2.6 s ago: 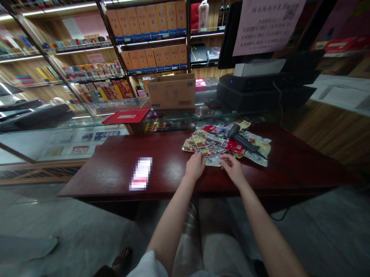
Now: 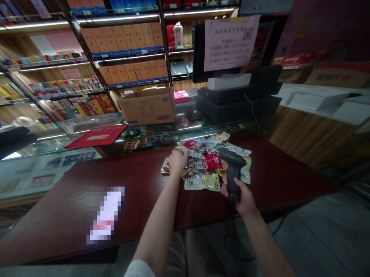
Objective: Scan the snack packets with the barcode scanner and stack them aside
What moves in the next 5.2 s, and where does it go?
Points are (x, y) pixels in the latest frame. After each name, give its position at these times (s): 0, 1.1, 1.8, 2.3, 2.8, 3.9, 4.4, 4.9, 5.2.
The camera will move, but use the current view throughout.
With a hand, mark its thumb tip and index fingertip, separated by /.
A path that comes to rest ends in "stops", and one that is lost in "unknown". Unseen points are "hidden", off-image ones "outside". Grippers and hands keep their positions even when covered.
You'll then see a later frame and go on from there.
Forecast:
black barcode scanner: (233, 171) (182, 164) (176, 169) (176, 169) (178, 170) (190, 164) (203, 161) stops
yellow and silver snack packet: (182, 152) (152, 150) (152, 149) (151, 152) (128, 164) (103, 181) stops
yellow and silver snack packet: hidden hidden hidden hidden hidden (176, 158) (186, 159) (175, 154) (171, 150)
left hand: (189, 151)/(179, 153) (154, 150)/(149, 148) (154, 150)/(150, 149) (153, 152)/(149, 150) (128, 163)/(120, 159) (172, 161)/(171, 155) (188, 163)/(187, 155) (170, 158)/(176, 152) (165, 158)/(170, 148)
right hand: (234, 175)/(228, 184) (181, 169)/(184, 170) (171, 175)/(174, 173) (173, 176)/(178, 175) (173, 178)/(178, 178) (188, 171)/(192, 178) (199, 167)/(203, 172) stops

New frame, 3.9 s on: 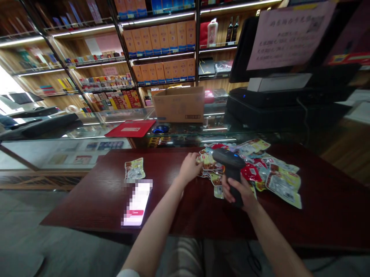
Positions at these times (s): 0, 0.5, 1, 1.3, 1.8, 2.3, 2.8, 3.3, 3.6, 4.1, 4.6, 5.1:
black barcode scanner: (232, 172) (246, 170) (248, 170) (248, 170) (241, 170) (231, 164) (234, 165) (231, 167) (223, 171) (220, 172) stops
yellow and silver snack packet: (206, 161) (216, 163) (206, 156) (203, 152) (200, 148) (207, 166) (216, 166) (192, 153) (186, 150) (186, 147) (187, 147) (164, 154)
left hand: (202, 162)/(200, 157) (217, 168)/(217, 159) (199, 159)/(205, 154) (193, 158)/(199, 149) (196, 156)/(198, 146) (195, 152)/(191, 147) (221, 181)/(212, 165) (191, 152)/(191, 150) (186, 150)/(185, 148) (188, 149)/(186, 149) (188, 149)/(187, 150) (164, 155)/(163, 157)
right hand: (227, 178)/(229, 187) (240, 176)/(242, 182) (242, 176)/(243, 183) (241, 176)/(242, 182) (235, 175)/(237, 182) (226, 169)/(231, 175) (230, 169)/(233, 177) (226, 171)/(230, 177) (219, 178)/(221, 179) (215, 179)/(217, 179) stops

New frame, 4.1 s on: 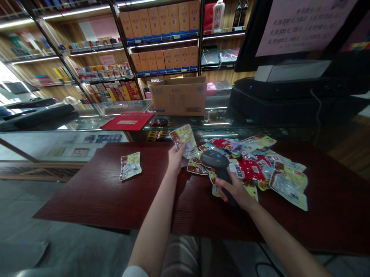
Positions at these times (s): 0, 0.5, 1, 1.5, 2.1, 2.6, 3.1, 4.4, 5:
black barcode scanner: (220, 170) (219, 170) (217, 171) (216, 171) (225, 168) (240, 163) (240, 162) (227, 168) (226, 168)
yellow and silver snack packet: (184, 142) (185, 142) (161, 149) (135, 162) stops
yellow and silver snack packet: hidden hidden hidden hidden (202, 159) (216, 159) (213, 158) (189, 142) (189, 142)
left hand: (186, 145)/(185, 144) (187, 145)/(186, 145) (162, 150)/(160, 151) (131, 162)/(124, 159) (160, 154)/(161, 151) (211, 161)/(202, 152) (207, 159)/(197, 153) (190, 143)/(183, 139) (189, 144)/(183, 139)
right hand: (214, 178)/(216, 177) (213, 178)/(215, 177) (212, 179)/(215, 179) (210, 179)/(216, 183) (219, 176)/(223, 177) (233, 168)/(237, 172) (232, 169)/(235, 171) (220, 176)/(220, 172) (220, 176)/(221, 174)

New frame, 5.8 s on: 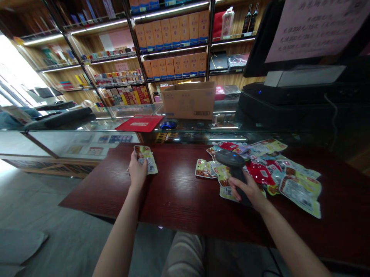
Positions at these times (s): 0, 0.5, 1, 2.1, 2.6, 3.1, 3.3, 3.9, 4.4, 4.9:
black barcode scanner: (236, 171) (237, 170) (245, 166) (262, 163) (252, 162) (225, 159) (223, 165) (219, 167) (218, 167) (227, 163)
yellow and silver snack packet: (146, 159) (145, 163) (154, 174) stops
red snack packet: (230, 146) (230, 146) (230, 146) (220, 145) (214, 143) (192, 142) (187, 143) (186, 142) (187, 143) (175, 149)
left hand: (146, 159)/(138, 150) (139, 162)/(135, 155) (197, 159)/(200, 156) (217, 146)/(219, 143) (212, 146)/(210, 142) (195, 146)/(190, 142) (189, 146)/(186, 142) (189, 145)/(186, 141) (189, 145)/(187, 142) (175, 151)/(174, 148)
right hand: (228, 177)/(233, 179) (230, 176)/(234, 177) (239, 173)/(243, 177) (253, 167)/(256, 172) (245, 166)/(249, 172) (220, 164)/(223, 165) (217, 170)/(221, 170) (214, 174)/(216, 173) (214, 174)/(216, 173) (221, 168)/(226, 169)

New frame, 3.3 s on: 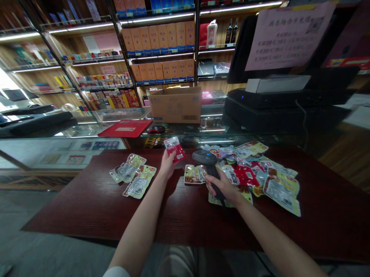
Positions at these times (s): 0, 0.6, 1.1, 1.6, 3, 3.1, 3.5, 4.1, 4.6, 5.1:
black barcode scanner: (210, 169) (206, 172) (205, 172) (214, 167) (253, 166) (253, 165) (252, 165) (250, 167) (227, 165) (204, 168)
red snack packet: (174, 148) (173, 148) (174, 148) (162, 155) (144, 175) stops
light blue spouted pouch: (214, 152) (214, 152) (214, 152) hidden (223, 153) (223, 152) (221, 152) (197, 143) (175, 146) (171, 150)
left hand: (177, 151)/(174, 147) (176, 150)/(174, 146) (177, 151)/(175, 147) (163, 157)/(162, 154) (221, 162)/(222, 153) (220, 161)/(221, 153) (216, 158)/(216, 154) (196, 150)/(192, 148) (176, 154)/(172, 150) (173, 158)/(172, 153)
right hand: (205, 175)/(208, 175) (201, 179)/(203, 178) (201, 179)/(204, 178) (208, 174)/(213, 174) (246, 170)/(247, 167) (247, 169)/(247, 168) (246, 170)/(246, 167) (244, 171)/(245, 170) (222, 170)/(227, 174) (199, 174)/(202, 174)

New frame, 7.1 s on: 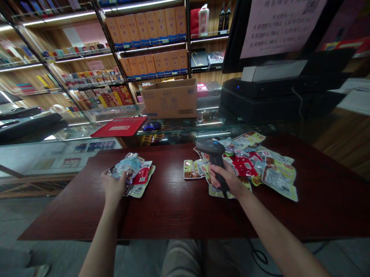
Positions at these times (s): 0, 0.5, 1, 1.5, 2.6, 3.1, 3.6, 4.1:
black barcode scanner: (215, 159) (222, 157) (227, 153) (227, 152) (213, 159) (216, 160) (209, 164) (208, 166)
yellow and silver snack packet: (194, 169) (194, 169) (194, 167) (185, 156) (165, 148) (168, 146) (173, 147) (173, 147)
left hand: (125, 172)/(111, 169) (178, 169)/(176, 161) (193, 169)/(183, 161) (180, 153)/(173, 147) (165, 145)/(160, 142) (169, 146)/(167, 143) (173, 146)/(171, 144) (173, 146)/(172, 144)
right hand: (210, 165)/(215, 170) (217, 162)/(221, 170) (222, 159)/(225, 165) (221, 158)/(225, 164) (207, 163)/(214, 168) (211, 168)/(215, 172) (204, 173)/(203, 170) (238, 209)/(231, 186)

